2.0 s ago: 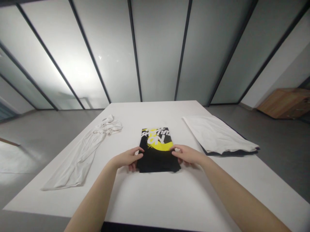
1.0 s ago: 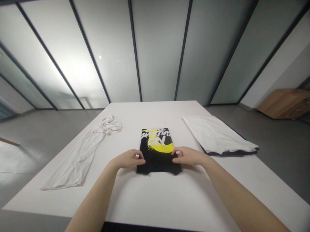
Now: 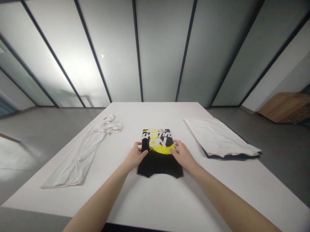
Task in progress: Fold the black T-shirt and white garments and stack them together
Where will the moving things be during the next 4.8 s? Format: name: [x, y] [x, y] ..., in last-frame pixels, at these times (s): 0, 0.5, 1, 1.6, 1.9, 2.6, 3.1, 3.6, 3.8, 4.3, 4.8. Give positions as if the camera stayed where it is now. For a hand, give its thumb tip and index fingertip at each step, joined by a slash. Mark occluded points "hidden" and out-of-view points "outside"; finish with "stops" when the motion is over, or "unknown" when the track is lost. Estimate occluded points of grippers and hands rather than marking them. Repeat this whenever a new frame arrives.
black T-shirt with yellow and white print: [159, 150] [159, 151] [159, 151] [159, 149] [159, 150] [160, 185] [160, 186] [161, 184] stops
left hand: [148, 151]/[144, 145] [150, 162]/[150, 151] [145, 154]/[144, 155] [155, 175]/[158, 159] [149, 162]/[152, 161] [158, 164]/[161, 162] [158, 162]/[158, 150] [151, 153]/[146, 144] [151, 155]/[147, 147] [150, 146]/[146, 144] [154, 151]/[154, 150]
right hand: [170, 149]/[171, 141] [171, 161]/[169, 155] [174, 151]/[173, 153] [164, 177]/[158, 158] [168, 164]/[161, 159] [162, 162]/[161, 164] [157, 161]/[159, 150] [165, 155]/[168, 146] [166, 155]/[168, 148] [167, 152]/[169, 149] [171, 147]/[169, 144]

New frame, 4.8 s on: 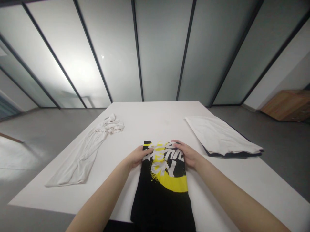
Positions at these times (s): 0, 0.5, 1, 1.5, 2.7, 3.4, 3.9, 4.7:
black T-shirt with yellow and white print: [163, 180] [163, 176] [163, 179] [161, 162] [159, 142] [167, 161] [167, 137] [218, 130]
left hand: [155, 149]/[156, 149] [150, 143]/[155, 145] [151, 151]/[155, 149] [150, 147]/[151, 142] [157, 153]/[157, 147] [148, 146]/[149, 144] [151, 149]/[151, 145] [153, 152]/[155, 148]
right hand: [172, 145]/[171, 142] [174, 141]/[167, 144] [171, 151]/[165, 149] [172, 147]/[167, 143] [178, 138]/[172, 138] [178, 154]/[173, 153] [177, 125]/[169, 127] [220, 136]/[218, 132]

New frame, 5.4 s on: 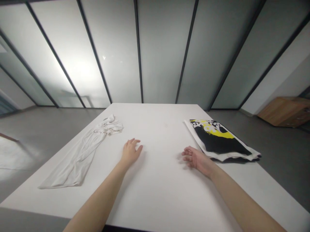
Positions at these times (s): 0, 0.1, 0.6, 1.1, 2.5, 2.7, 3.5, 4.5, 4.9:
plain white T-shirt: [84, 153] [84, 153] [105, 140] [158, 183] [158, 176] [157, 176] [157, 176] [155, 180] [157, 174]
left hand: [140, 146]/[140, 141] [127, 140]/[121, 135] [124, 145]/[124, 143] [150, 154]/[151, 146] [142, 146]/[140, 143] [133, 147]/[128, 144] [133, 141]/[130, 143] [133, 153]/[130, 151] [130, 143]/[131, 144]
right hand: [187, 148]/[185, 150] [185, 149]/[184, 150] [186, 148]/[185, 149] [180, 154]/[179, 148] [202, 139]/[200, 140] [195, 141]/[197, 140] [189, 146]/[189, 147] [186, 166]/[182, 159] [190, 147]/[186, 146]

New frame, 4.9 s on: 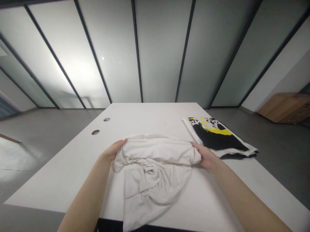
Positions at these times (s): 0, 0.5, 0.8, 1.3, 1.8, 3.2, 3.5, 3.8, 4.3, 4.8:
plain white T-shirt: [155, 171] [163, 184] [155, 168] [155, 168] [154, 169] [163, 194] [155, 164] [158, 134] [159, 133] [161, 131]
left hand: [129, 141]/[130, 143] [123, 143]/[124, 147] [131, 138]/[133, 140] [127, 134]/[131, 137] [125, 135]/[127, 139] unknown
right hand: [188, 145]/[184, 144] [198, 151]/[195, 150] [189, 142]/[183, 140] [190, 140]/[185, 137] [192, 143]/[190, 141] [201, 167]/[197, 168] [200, 139]/[192, 135] [180, 147]/[180, 136] [173, 156]/[167, 151] [185, 143]/[186, 141]

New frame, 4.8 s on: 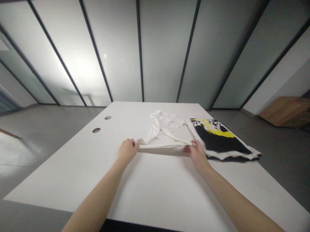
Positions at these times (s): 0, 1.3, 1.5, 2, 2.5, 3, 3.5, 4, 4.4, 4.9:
plain white T-shirt: [162, 131] [160, 136] [160, 139] [158, 142] [161, 147] [159, 154] [161, 176] [159, 178] stops
left hand: [135, 144]/[135, 146] [128, 136]/[127, 138] [129, 133]/[126, 136] [124, 141]/[127, 142] [124, 159]/[119, 160] [140, 152]/[143, 145] [143, 149]/[144, 146] [130, 145]/[125, 144] [128, 147]/[130, 144] [133, 150]/[131, 150]
right hand: [187, 143]/[188, 142] [186, 155]/[180, 151] [187, 156]/[184, 158] [179, 165]/[172, 167] [192, 149]/[193, 158] [174, 158]/[170, 152] [176, 156]/[171, 151] [182, 151]/[187, 146] [197, 144]/[197, 144] [186, 153]/[190, 150]

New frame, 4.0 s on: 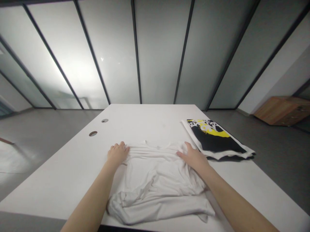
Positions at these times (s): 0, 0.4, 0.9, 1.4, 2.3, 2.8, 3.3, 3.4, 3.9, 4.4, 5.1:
plain white T-shirt: [157, 180] [157, 181] [158, 183] [157, 183] [155, 158] [154, 153] [155, 170] [155, 170] [154, 168] [154, 170] [153, 167]
left hand: [127, 148]/[123, 147] [125, 150]/[128, 147] [130, 153]/[128, 152] [125, 145]/[126, 144] [147, 126]/[145, 122] [143, 145]/[137, 140] [147, 150]/[141, 145] [145, 145]/[139, 139] [126, 140]/[122, 138] [131, 141]/[125, 138] [139, 142]/[135, 140]
right hand: [179, 152]/[184, 147] [194, 145]/[194, 145] [184, 155]/[187, 151] [192, 154]/[194, 152] [160, 129]/[159, 124] [162, 144]/[163, 140] [158, 150]/[160, 146] [159, 143]/[161, 139] [168, 138]/[175, 133] [163, 141]/[168, 135] [160, 140]/[160, 138]

